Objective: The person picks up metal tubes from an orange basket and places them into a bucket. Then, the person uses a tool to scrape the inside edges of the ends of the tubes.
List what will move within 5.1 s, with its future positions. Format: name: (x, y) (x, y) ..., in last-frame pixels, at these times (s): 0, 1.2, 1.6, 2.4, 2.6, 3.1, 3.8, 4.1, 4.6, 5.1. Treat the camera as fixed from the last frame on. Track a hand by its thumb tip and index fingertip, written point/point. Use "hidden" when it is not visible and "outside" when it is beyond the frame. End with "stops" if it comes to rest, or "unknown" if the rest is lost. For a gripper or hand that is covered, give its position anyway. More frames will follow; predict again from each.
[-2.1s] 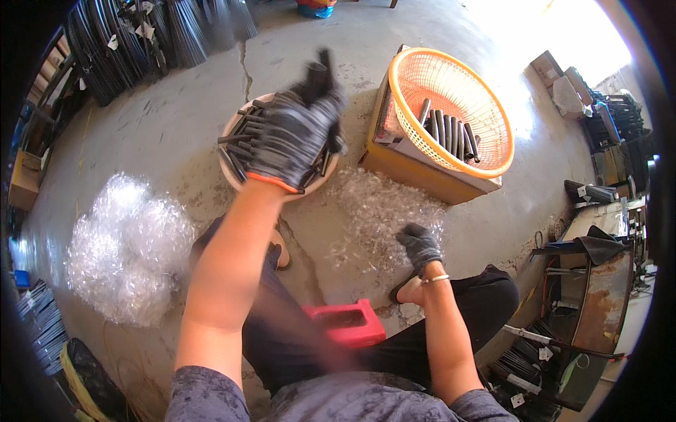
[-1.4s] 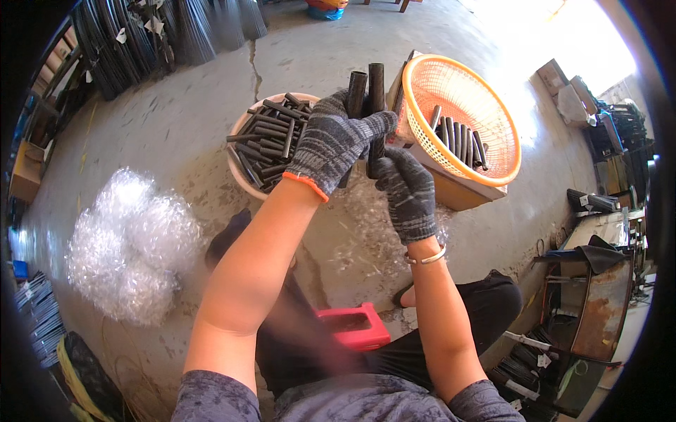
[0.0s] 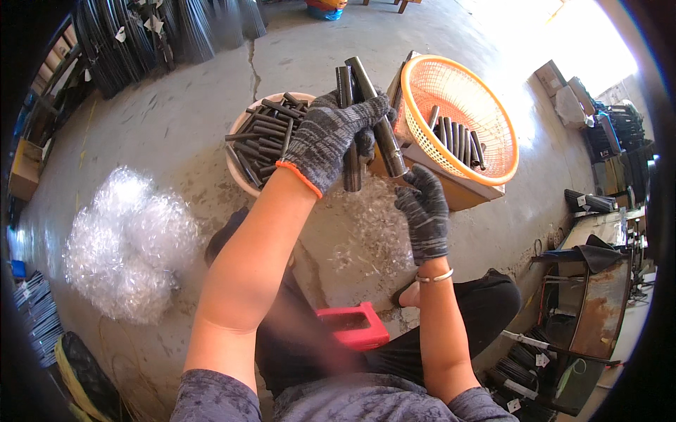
pair of black metal tubes: (363, 122) (301, 67) (350, 105) (337, 96) (367, 111) (354, 92) (370, 108) (358, 101) (379, 131) (380, 135)
left hand: (382, 109)/(382, 112) (319, 46)/(317, 56) (364, 84)/(367, 92) (367, 76)/(365, 87) (389, 90)/(388, 97) (387, 67)/(387, 79) (393, 93)/(383, 98) (382, 81)/(380, 90) (398, 120)/(409, 118) (405, 125)/(403, 120)
right hand: (406, 192)/(411, 174) (401, 244)/(401, 235) (386, 201)/(399, 176) (404, 254)/(408, 250) (366, 194)/(371, 158) (400, 264)/(403, 260) (371, 219)/(369, 220) (385, 268)/(393, 262) (413, 182)/(407, 172) (468, 208)/(467, 205)

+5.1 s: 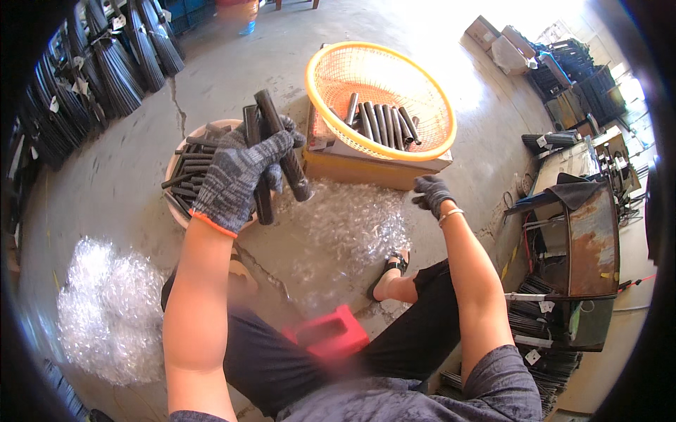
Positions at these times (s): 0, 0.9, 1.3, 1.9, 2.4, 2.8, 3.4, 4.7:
pair of black metal tubes: (271, 154) (296, 161) (298, 161) (306, 162) (308, 159) stops
small metal scraper blade: hidden hidden hidden hidden (407, 179) (383, 182) (352, 177) (355, 174)
left hand: (293, 135)/(294, 128) (315, 156)/(312, 144) (318, 158)/(316, 145) (330, 158)/(328, 146) (333, 153)/(331, 144) (330, 148)/(330, 142) (321, 136)/(324, 133) (321, 140)/(322, 133)
right hand: (420, 187)/(418, 183) (423, 142)/(431, 133) (424, 160)/(429, 155) (421, 155)/(430, 151) (409, 181)/(409, 177) (391, 192)/(382, 171) (370, 188)/(370, 180) (367, 171)/(370, 173)

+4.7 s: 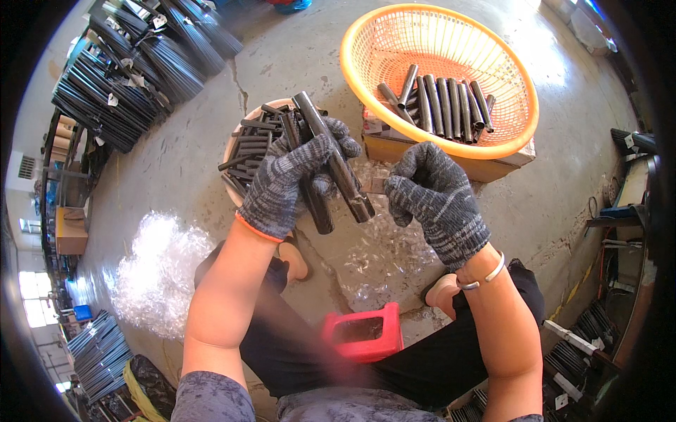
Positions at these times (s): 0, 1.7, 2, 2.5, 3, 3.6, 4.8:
pair of black metal tubes: (321, 165) (338, 168) (333, 166) (348, 175) (340, 170) stops
small metal scraper blade: (374, 185) hidden (375, 185) (385, 171) (371, 201) (372, 187) (381, 183)
left hand: (326, 142)/(339, 127) (357, 146)/(359, 139) (342, 144)/(350, 131) (364, 164)/(365, 151) (368, 153)/(359, 152) (370, 148)/(356, 150) (370, 155)/(357, 153)
right hand: (391, 182)/(396, 183) (381, 197)/(381, 191) (387, 188)/(389, 186) (400, 184)/(403, 178) (387, 210)/(382, 198) (378, 205)/(380, 195) (395, 192)/(391, 180)

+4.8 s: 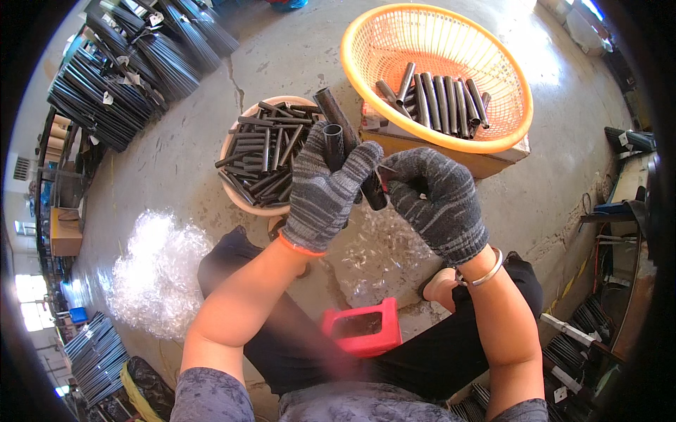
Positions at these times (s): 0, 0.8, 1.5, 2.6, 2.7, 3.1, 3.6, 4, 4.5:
pair of black metal tubes: (344, 157) (350, 169) (334, 172) (332, 169) (333, 169) (329, 171) (331, 177) (331, 176) (337, 175)
small metal scraper blade: (384, 175) (383, 185) (396, 181) (375, 201) (374, 200) (373, 204) (372, 210) (371, 214) (384, 205)
left hand: (375, 148)/(361, 146) (372, 151)/(367, 150) (343, 145)/(350, 148) (342, 151)/(345, 142) (345, 154)/(347, 145) (339, 149)/(342, 149) (345, 153)/(342, 161) (347, 153)/(343, 156) (349, 159)/(354, 152)
right hand: (398, 183)/(394, 172) (387, 200)/(392, 194) (402, 196)/(404, 191) (377, 208)/(377, 215) (376, 206)/(377, 212) (397, 211)/(380, 186) (387, 220)/(371, 201) (385, 211)/(385, 202) (394, 205)/(391, 194)

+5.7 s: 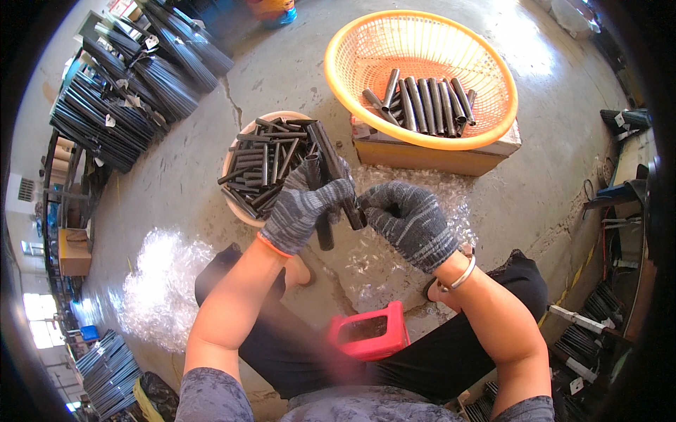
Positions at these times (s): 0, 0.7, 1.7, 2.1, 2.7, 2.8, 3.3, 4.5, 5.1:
pair of black metal tubes: (330, 187) (342, 187) (332, 184) (334, 184) (331, 187) (326, 183) (312, 183) (289, 189) (317, 193)
left hand: (345, 187)/(343, 170) (355, 179)/(353, 167) (347, 179)/(349, 157) (355, 184)/(351, 165) (339, 183)/(347, 160) (330, 178)/(338, 155) (326, 177)/(326, 160) (300, 175)/(301, 160) (331, 173)/(331, 167)
right hand: (373, 214)/(368, 204) (374, 210)/(373, 206) (382, 200)/(381, 197) (378, 206)/(379, 201) (386, 200)/(393, 198) (385, 207)/(390, 205) (416, 184)/(419, 182) (403, 209)/(400, 200) (365, 214)/(362, 208)

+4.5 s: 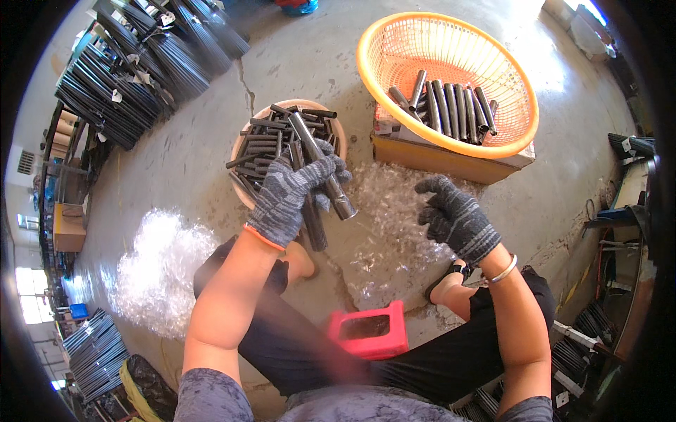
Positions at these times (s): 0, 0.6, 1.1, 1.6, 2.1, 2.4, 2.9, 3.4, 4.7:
pair of black metal tubes: (316, 178) (345, 185) (348, 184) (345, 184) (349, 182) (347, 182) (351, 185) (357, 184) (349, 177)
small metal scraper blade: hidden (379, 207) (383, 207) (386, 198) (381, 215) (388, 210) hidden hidden (405, 203)
left hand: (330, 164)/(330, 150) (363, 165)/(361, 160) (363, 161)/(366, 161) (356, 160)/(363, 158) (361, 165)/(367, 154) (352, 168)/(365, 149) (360, 159)/(372, 153) (364, 160)/(373, 154) (348, 158)/(361, 139)
right hand: (425, 210)/(423, 200) (393, 211)/(391, 205) (395, 212)/(394, 206) (395, 218)/(399, 211) (393, 224)/(389, 215) (401, 222)/(400, 210) (406, 223)/(398, 213) (403, 220)/(396, 204) (415, 207)/(414, 189)

